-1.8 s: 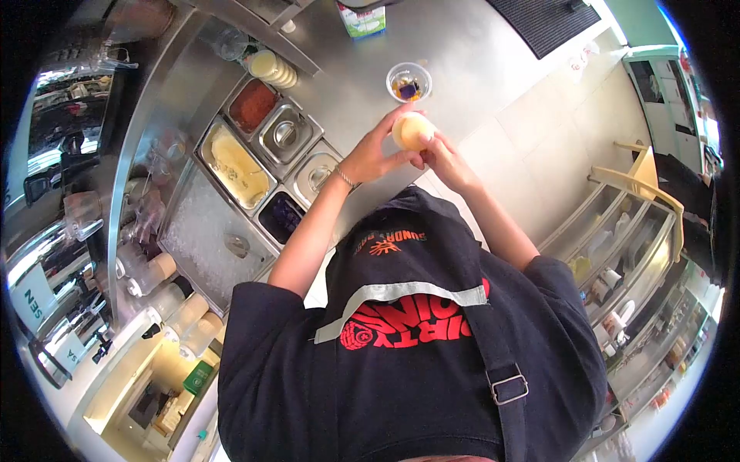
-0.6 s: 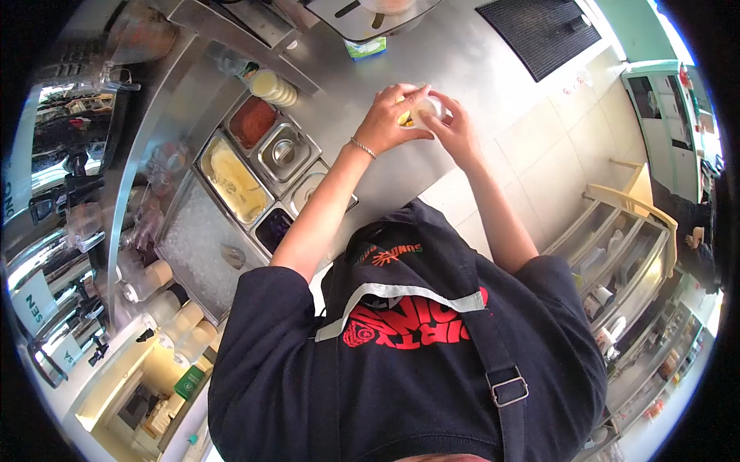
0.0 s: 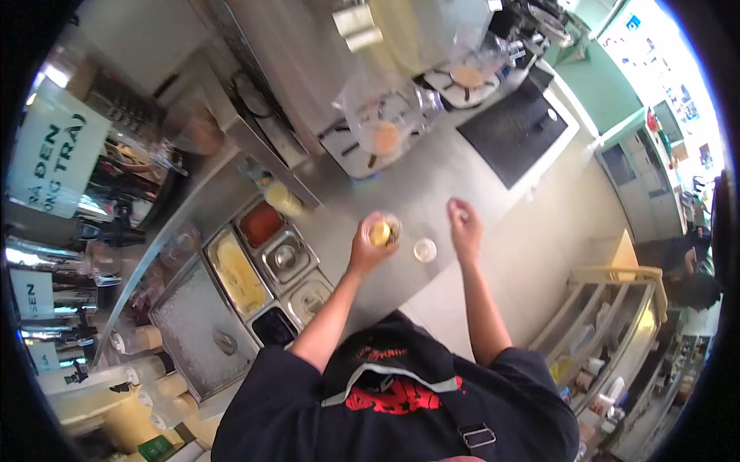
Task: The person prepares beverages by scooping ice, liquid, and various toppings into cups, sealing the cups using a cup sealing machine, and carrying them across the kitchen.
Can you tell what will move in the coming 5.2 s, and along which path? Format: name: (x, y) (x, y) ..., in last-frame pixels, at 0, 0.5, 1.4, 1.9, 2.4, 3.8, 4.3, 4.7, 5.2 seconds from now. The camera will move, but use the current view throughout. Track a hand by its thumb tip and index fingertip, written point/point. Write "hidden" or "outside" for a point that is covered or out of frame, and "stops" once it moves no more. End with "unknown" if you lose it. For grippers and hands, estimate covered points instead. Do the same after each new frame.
large clear plastic drink cup: (383, 232) (304, 322) (198, 305) (200, 296) (208, 301) (346, 170) (388, 173) (361, 194) (271, 297)
clear measuring pitcher: (382, 120) (426, 89) (431, 16) (414, 20) (388, 47) (423, 101) (437, 141) (388, 132) (395, 73)
left hand: (398, 243)/(377, 214) (334, 339)/(301, 304) (230, 298)/(183, 298) (230, 283)/(186, 285) (236, 293)/(194, 286) (385, 197)/(339, 140) (420, 206)/(378, 146) (399, 219)/(349, 161) (309, 313)/(257, 270)
right hand: (447, 207)/(452, 199) (482, 42)/(462, 52) (444, 0)/outside outside/(443, 1) outside/(413, 5) (463, 28)/(453, 54) (388, 133)/(434, 105) (374, 184)/(400, 148) (445, 90)/(439, 83)

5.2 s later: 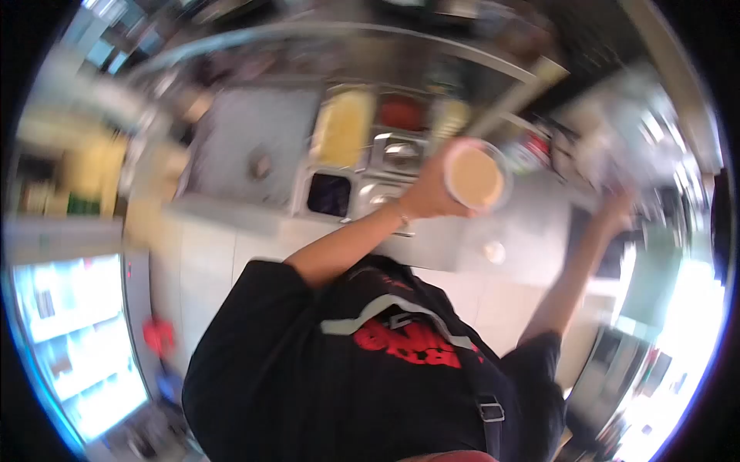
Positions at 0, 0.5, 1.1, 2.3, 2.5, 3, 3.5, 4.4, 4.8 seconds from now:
large clear plastic drink cup: (476, 177) (194, 205) (166, 184) (198, 147) (193, 150) (401, 254) (658, 305) (684, 218) (694, 260)
metal ice scoop: (259, 165) (259, 165) (264, 144) (280, 148) (263, 154) (263, 154) (263, 154) (263, 154) hidden
left hand: (482, 216)/(478, 148) (221, 216)/(200, 187) (185, 191)/(169, 177) (215, 157)/(199, 136) (211, 164)/(188, 137) (423, 281)/(404, 200) (501, 266)/(517, 247) (500, 264)/(513, 235) (504, 270)/(524, 245)
right hand: (629, 190)/(625, 181) (275, 178)/(286, 178) (267, 151)/(273, 158) (268, 159)/(272, 171) (232, 145)/(241, 128) (392, 265)/(408, 218) (671, 288)/(692, 275) (680, 206)/(693, 211) (680, 276)/(683, 282)

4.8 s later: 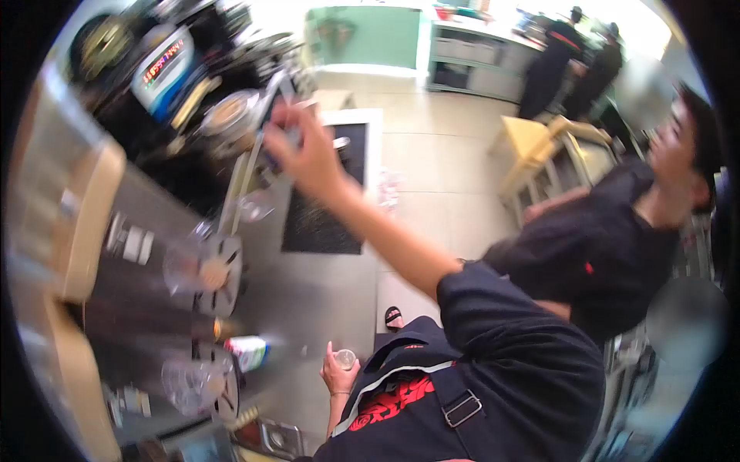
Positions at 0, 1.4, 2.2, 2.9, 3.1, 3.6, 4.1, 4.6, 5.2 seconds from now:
small clear pudding cup: (345, 360) (572, 450) outside hidden hidden hidden hidden hidden hidden
left hand: (358, 362)/(328, 343) (570, 461)/(583, 455) unknown
right hand: (269, 138)/(282, 115) outside outside outside outside outside unknown

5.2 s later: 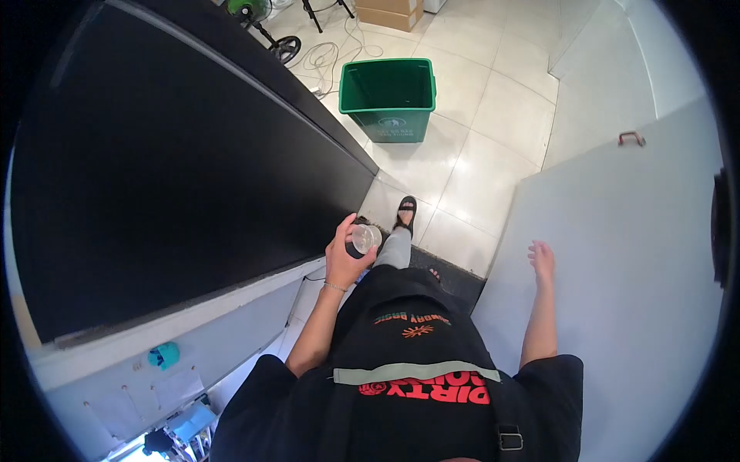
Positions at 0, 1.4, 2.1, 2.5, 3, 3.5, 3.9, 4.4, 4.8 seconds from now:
small clear pudding cup: (365, 239) (402, 34) (427, 19) (446, 38) (533, 233) (434, 304) (307, 396) (246, 426) (217, 436)
left hand: (375, 249)/(356, 214) (412, 35)/(385, 28) (432, 19)/(409, 20) (449, 35)/(430, 41) (526, 219)/(528, 252) (428, 293)/(429, 320) (297, 394)/(302, 407) (242, 427)/(242, 428) (217, 435)/(217, 437)
right hand: (536, 242)/(533, 242) (492, 35)/(491, 39) (481, 30)/(483, 36) outside (434, 100)/(431, 103) (365, 220)/(367, 220) (306, 383)/(303, 393) (248, 422)/(243, 421) (219, 433)/(215, 431)

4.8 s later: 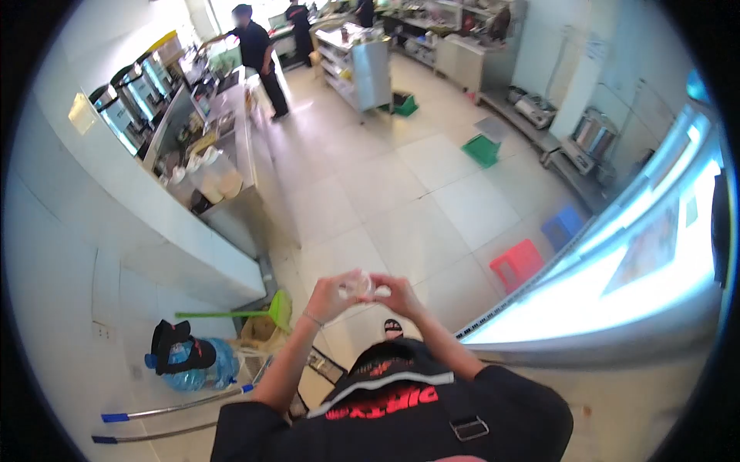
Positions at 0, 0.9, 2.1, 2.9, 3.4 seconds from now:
small clear pudding cup: (360, 285) (342, 90) (333, 52) (327, 68) (313, 53)
yellow plastic bag: hidden (343, 71) (343, 71) (335, 69) (307, 60)
left hand: (367, 304)/(356, 275) (344, 92)/(341, 83) (310, 90)/(309, 96) (334, 68)/(334, 68) (300, 61)/(301, 59)
right hand: (368, 300)/(371, 277) (338, 90)/(340, 94) (331, 52)/(333, 54) (325, 68)/(328, 70) (312, 52)/(314, 55)

